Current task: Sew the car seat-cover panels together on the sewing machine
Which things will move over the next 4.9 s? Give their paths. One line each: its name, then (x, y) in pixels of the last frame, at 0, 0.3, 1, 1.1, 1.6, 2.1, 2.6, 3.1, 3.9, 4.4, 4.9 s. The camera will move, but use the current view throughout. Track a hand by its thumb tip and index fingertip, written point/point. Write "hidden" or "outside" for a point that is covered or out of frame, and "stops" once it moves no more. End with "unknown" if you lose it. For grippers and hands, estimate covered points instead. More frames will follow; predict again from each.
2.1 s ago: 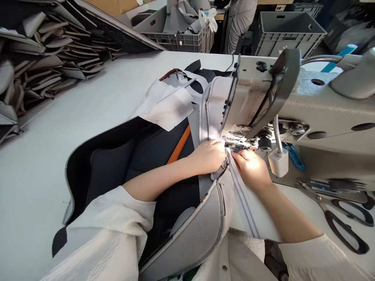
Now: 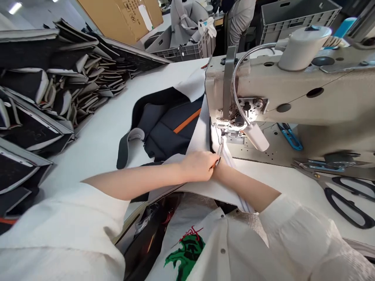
white striped zipper tape: hidden hidden (234, 179) (235, 179) (238, 186) (235, 185) (235, 181) (232, 180) (235, 183) (236, 189) (234, 183)
left hand: (208, 163)/(215, 163) (212, 170)/(215, 169) (193, 141)/(203, 141) (196, 144)/(203, 145) (225, 172)/(217, 173) (216, 148)/(218, 145) (219, 144)/(216, 148) (220, 141)/(217, 144) (216, 173)/(219, 152) (210, 158)/(210, 163) (217, 168)/(214, 164)

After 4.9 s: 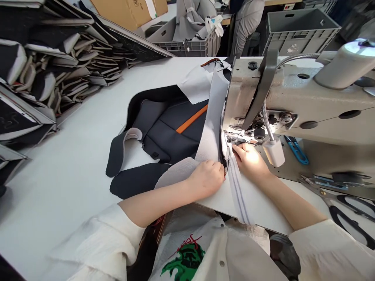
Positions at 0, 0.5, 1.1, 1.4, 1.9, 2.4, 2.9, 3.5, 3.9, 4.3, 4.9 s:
black seat cover with orange stripe: (175, 136) (175, 130) (178, 127) (178, 126) (176, 127) (176, 126) (176, 123) (177, 125) (173, 135) (174, 129) (174, 127)
white striped zipper tape: (239, 194) (237, 190) (237, 192) (236, 191) (234, 192) (233, 190) (232, 187) (234, 191) (234, 192) (233, 189) (222, 191)
left hand: (223, 177)/(219, 172) (225, 163)/(223, 161) (227, 161)/(223, 158) (226, 152)/(226, 140) (224, 153)/(224, 139) (224, 159)/(223, 154) (225, 154)/(223, 151) (215, 165)/(218, 161) (218, 173)/(226, 159) (220, 161)/(227, 148) (216, 170)/(221, 163)
right hand: (236, 154)/(232, 147) (233, 152)/(227, 146) (234, 152)/(227, 145) (234, 153)/(227, 145) (232, 155)/(227, 145) (234, 154)/(231, 150) (230, 153)/(227, 146) (233, 154)/(228, 146) (232, 157)/(226, 149) (233, 153)/(226, 145) (227, 213)/(214, 214)

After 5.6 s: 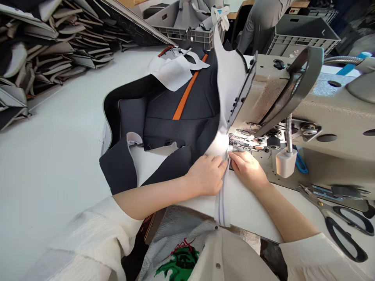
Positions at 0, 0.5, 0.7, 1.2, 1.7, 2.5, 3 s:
black seat cover with orange stripe: (174, 122) (178, 117) (177, 116) (179, 114) (180, 110) (176, 111) (158, 120)
white striped zipper tape: (223, 197) (229, 194) (229, 194) (228, 193) (229, 191) (214, 211) (214, 211)
black-handled scissors: (334, 219) (334, 219) (334, 219) (334, 219) (334, 219) (322, 223) (216, 199)
left hand: (220, 177)/(225, 162) (220, 173)/(226, 154) (208, 170)/(221, 160) (222, 159)/(225, 156) (223, 154)/(227, 152) (212, 138)/(215, 133) (182, 148)/(185, 142)
right hand: (233, 159)/(227, 154) (235, 154)/(233, 148) (235, 155)/(233, 151) (233, 158)/(228, 152) (238, 165)/(233, 158) (326, 232)/(316, 208) (229, 207)/(221, 191)

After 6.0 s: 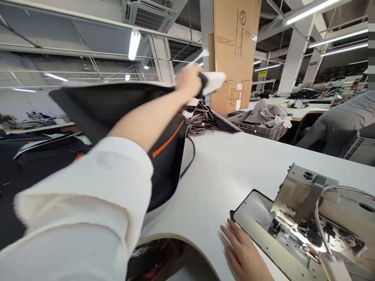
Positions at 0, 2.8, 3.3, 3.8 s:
black panel with grey backing: hidden outside (32, 257) (55, 219)
left hand: (199, 73)/(198, 83) (68, 257)/(68, 268) unknown

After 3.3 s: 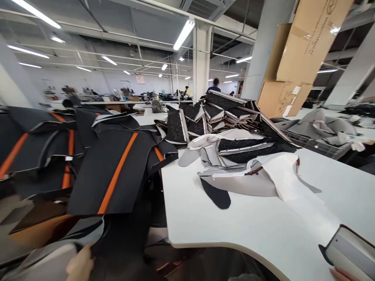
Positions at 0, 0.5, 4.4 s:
black panel with grey backing: (132, 222) (171, 198) (302, 248)

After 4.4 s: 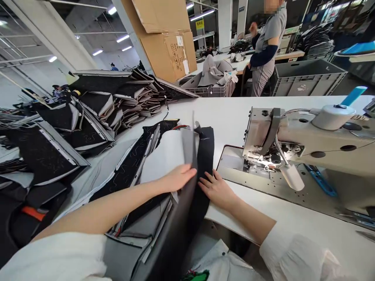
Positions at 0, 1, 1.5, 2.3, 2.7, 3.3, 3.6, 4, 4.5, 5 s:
grey and black quilted cover section with white flaps: (138, 176) (161, 165) (165, 171) (168, 172) (170, 173) (171, 174) (172, 174) (170, 175) (171, 171) (170, 175)
black panel with grey backing: (187, 203) (206, 201) (208, 209) (214, 215) (216, 217) (221, 219) (221, 218) (222, 217) (221, 219) (221, 222)
left hand: (196, 169)/(193, 177) (221, 157)/(222, 148) (231, 165)/(230, 153) (240, 172)/(243, 165) (243, 173)/(245, 170) (244, 171)/(247, 171) (245, 168)/(246, 172) (245, 168)/(245, 173) (247, 177)/(246, 175) (245, 177)/(246, 177)
right hand: (202, 194)/(195, 188) (210, 214)/(204, 203) (213, 223)/(208, 216) (218, 234)/(214, 228) (215, 236)/(212, 226) (217, 240)/(216, 233) (217, 241)/(217, 236) (219, 240)/(217, 235) (222, 235)/(219, 232) (222, 239)/(218, 235)

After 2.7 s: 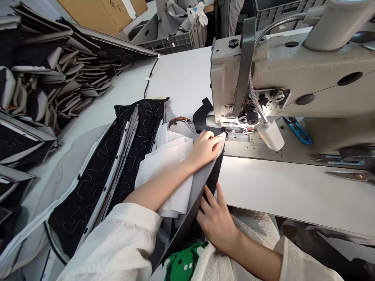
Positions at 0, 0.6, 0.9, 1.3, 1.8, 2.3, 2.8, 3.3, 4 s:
grey and black quilted cover section with white flaps: (130, 165) (133, 166) (134, 166) (132, 167) (131, 163) (132, 168) (138, 162) (143, 159) (146, 152)
black panel with grey backing: (196, 197) (201, 196) (202, 195) (202, 194) (201, 197) (202, 199) (202, 205) (196, 213) (200, 210)
left hand: (219, 143)/(222, 139) (220, 141)/(224, 140) (221, 137)/(223, 142) (221, 137)/(222, 143) (224, 148)/(224, 145) (222, 148)/(223, 147) (227, 167)/(227, 145) (219, 157)/(225, 140) (226, 154)/(226, 136)
right hand: (197, 213)/(194, 205) (201, 214)/(199, 209) (201, 216)/(200, 211) (203, 214)/(200, 210) (204, 210)/(202, 208) (205, 213)/(201, 210) (203, 215)/(200, 210) (199, 229)/(196, 228) (215, 204)/(212, 204)

